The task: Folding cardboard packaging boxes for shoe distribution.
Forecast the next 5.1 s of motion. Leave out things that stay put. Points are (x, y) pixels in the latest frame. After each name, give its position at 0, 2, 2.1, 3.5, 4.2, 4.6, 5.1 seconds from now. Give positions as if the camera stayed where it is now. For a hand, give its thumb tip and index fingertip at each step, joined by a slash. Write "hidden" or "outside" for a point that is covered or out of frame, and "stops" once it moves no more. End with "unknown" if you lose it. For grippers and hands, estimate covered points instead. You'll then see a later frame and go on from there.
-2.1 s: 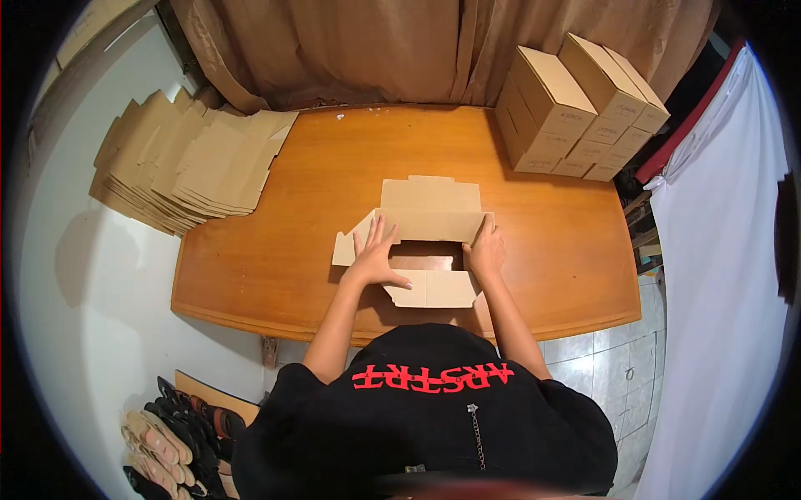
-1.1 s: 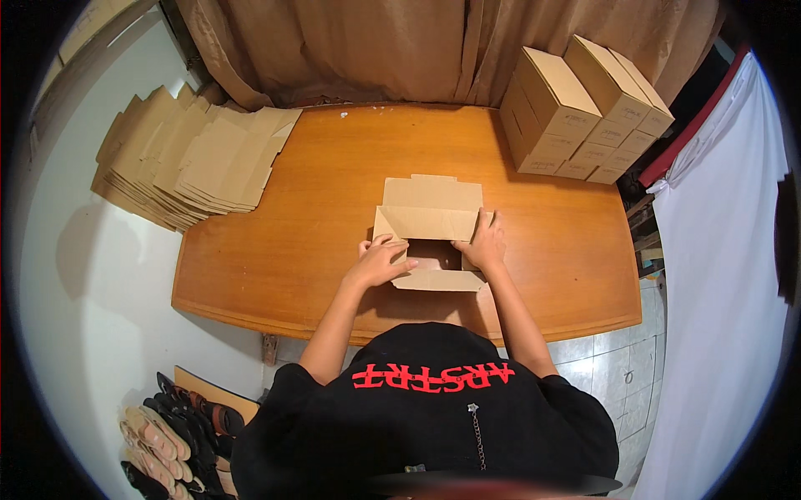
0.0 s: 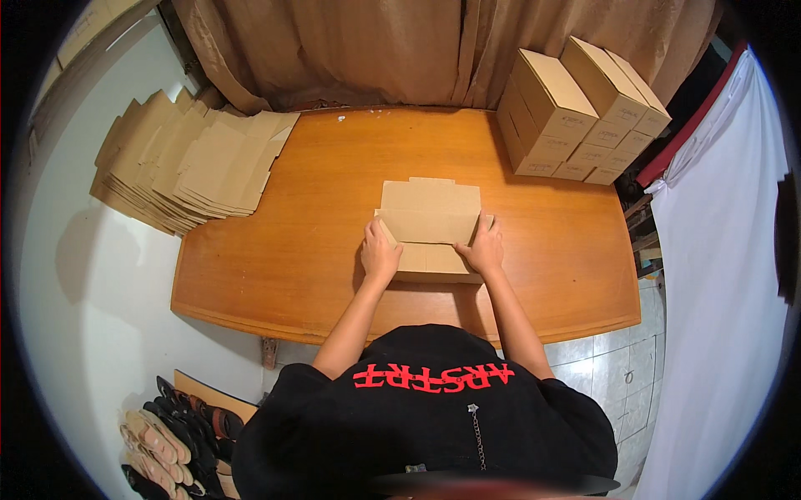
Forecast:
brown cardboard shoe box: (429, 240) (424, 227) (425, 227) (429, 230) (419, 225) (424, 200) (561, 61)
left hand: (400, 244)/(379, 218) (381, 259)/(377, 249) (382, 259)/(379, 250) (405, 251)/(377, 228) (391, 223)/(357, 222) (444, 233)/(405, 225) (560, 110)/(530, 71)
right hand: (458, 246)/(486, 212) (481, 212)/(479, 215) (483, 205)/(483, 207) (458, 258)/(472, 239) (449, 283)/(475, 229) (445, 262)/(472, 210) (549, 108)/(601, 89)

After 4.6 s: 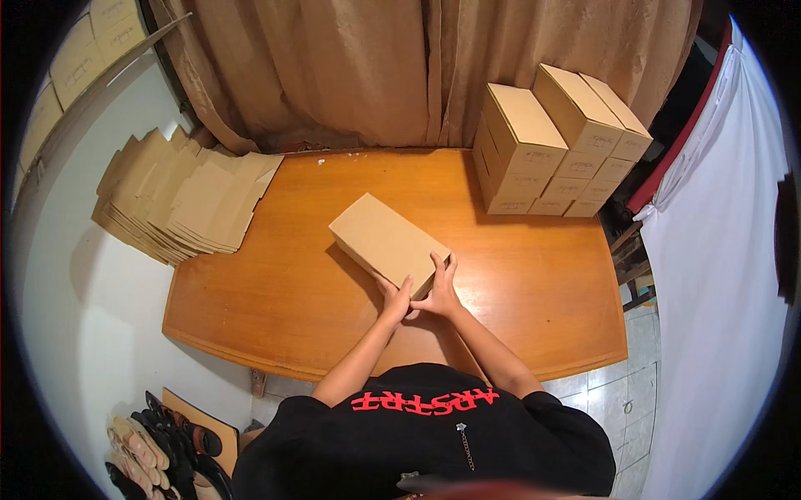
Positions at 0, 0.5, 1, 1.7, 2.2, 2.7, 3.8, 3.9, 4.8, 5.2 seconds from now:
brown cardboard shoe box: (390, 244) (519, 92) (538, 98) stops
brown cardboard shoe box: (223, 197) (223, 197) (223, 197) (223, 197) (223, 197) (223, 197) (249, 208) (260, 211) (391, 261) (397, 253)
left hand: (410, 275)/(374, 267) (515, 145)/(485, 106) (532, 137)/(513, 106) (487, 179)/(472, 158) (374, 289)/(364, 275) (276, 276)/(259, 264) (218, 246)/(221, 245) (222, 246)/(225, 245) (324, 249)/(316, 233) (349, 280)/(328, 258)
right hand: (409, 304)/(435, 253) (504, 144)/(561, 116) (522, 129)/(570, 112) (500, 155)/(545, 133) (374, 278)/(386, 255) (300, 291)/(299, 267) (320, 283)/(322, 263) (332, 276)/(342, 259) (469, 274)/(476, 274) (468, 272)/(475, 264)

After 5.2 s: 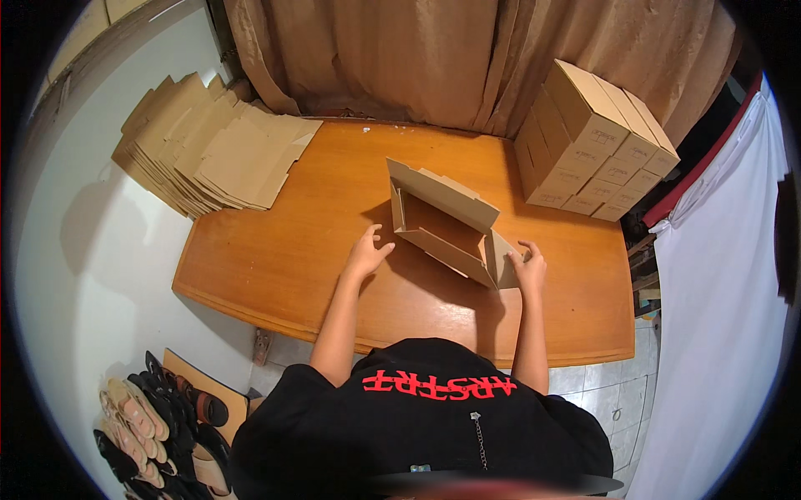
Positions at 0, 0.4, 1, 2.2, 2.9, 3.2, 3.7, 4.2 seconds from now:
brown cardboard shoe box: (446, 227) (449, 230) (450, 228) (449, 238) (453, 244) stops
left hand: (398, 248)/(376, 223) (411, 217)/(376, 201) (387, 219)/(383, 224) (403, 239)/(386, 230) (412, 267)/(403, 226) (412, 266)/(398, 231) (417, 269)/(395, 230) (434, 271)/(428, 234)
right hand: (512, 254)/(519, 247) (505, 255)/(508, 248) (520, 255)/(521, 249) (503, 254)/(520, 232) (511, 248)/(525, 226) (507, 256)/(509, 235) (506, 262)/(503, 238) (509, 263)/(522, 246)

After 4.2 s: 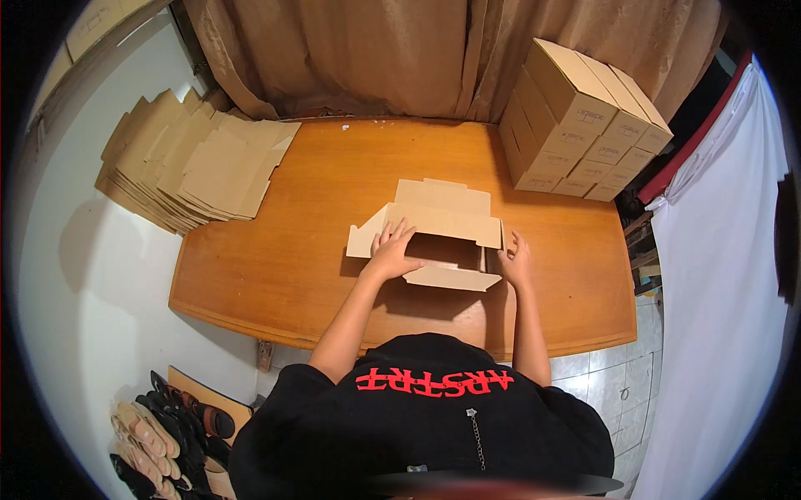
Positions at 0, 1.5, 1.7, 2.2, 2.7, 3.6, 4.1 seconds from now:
right hand: (500, 252)/(513, 234) (475, 245)/(497, 220) (473, 245)/(497, 219) (468, 245)/(499, 217) (467, 244)/(498, 217) (488, 229)/(501, 219) (472, 250)/(501, 226)

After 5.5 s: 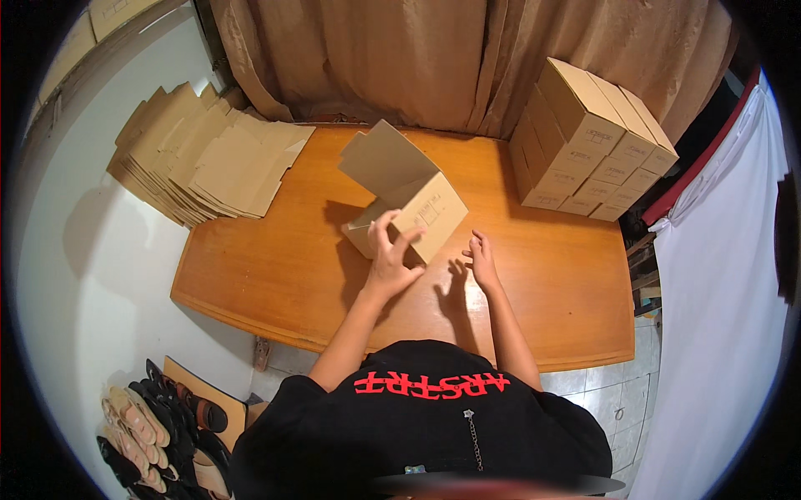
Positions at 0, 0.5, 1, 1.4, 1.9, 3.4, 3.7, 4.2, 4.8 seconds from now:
brown cardboard shoe box: (407, 206) (419, 226) (431, 230) (436, 230) (438, 246) (438, 235) (434, 236) (479, 185) (498, 162)
left hand: (420, 264)/(422, 232) (445, 298)/(456, 278) (378, 253)/(368, 234) (391, 261)/(382, 245) (397, 263)/(372, 240) (402, 240)/(375, 223) (432, 257)/(395, 242) (465, 212)/(450, 193) (481, 196)/(479, 169)
right hand: (467, 241)/(475, 232) (459, 255)/(473, 251) (477, 244)/(489, 242) (491, 205)/(504, 209) (515, 227)/(505, 220) (455, 285)/(469, 271) (444, 292)/(471, 255) (469, 238)/(483, 214) (488, 210)/(500, 186)

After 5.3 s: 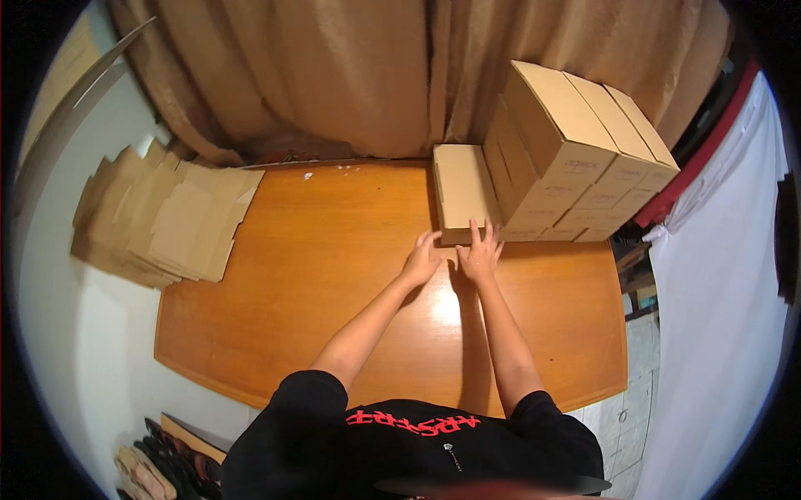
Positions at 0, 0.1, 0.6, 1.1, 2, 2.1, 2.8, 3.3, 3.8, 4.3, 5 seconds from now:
brown cardboard shoe box: (203, 220) (203, 220) (203, 220) (203, 220) (224, 221) (224, 224) (334, 294) (352, 304) (355, 304) (361, 305) (358, 312)
left hand: (438, 255)/(434, 231) (428, 273)/(424, 251) (310, 308)/(305, 299) (245, 288)/(229, 277) (191, 268)/(193, 262) (189, 270)/(190, 264) (259, 276)/(256, 260) (290, 323)/(282, 298) (289, 322)/(277, 309) (321, 347)/(292, 308) (327, 350)/(303, 301)
right hand: (458, 248)/(473, 220) (459, 249)/(474, 219) (340, 310)/(344, 282) (276, 323)/(271, 298) (288, 294)/(294, 278) (304, 277)/(317, 261) (421, 300)/(435, 279) (445, 311)/(449, 292) (440, 317)/(444, 301) (427, 298)/(439, 271) (424, 324)/(420, 295)

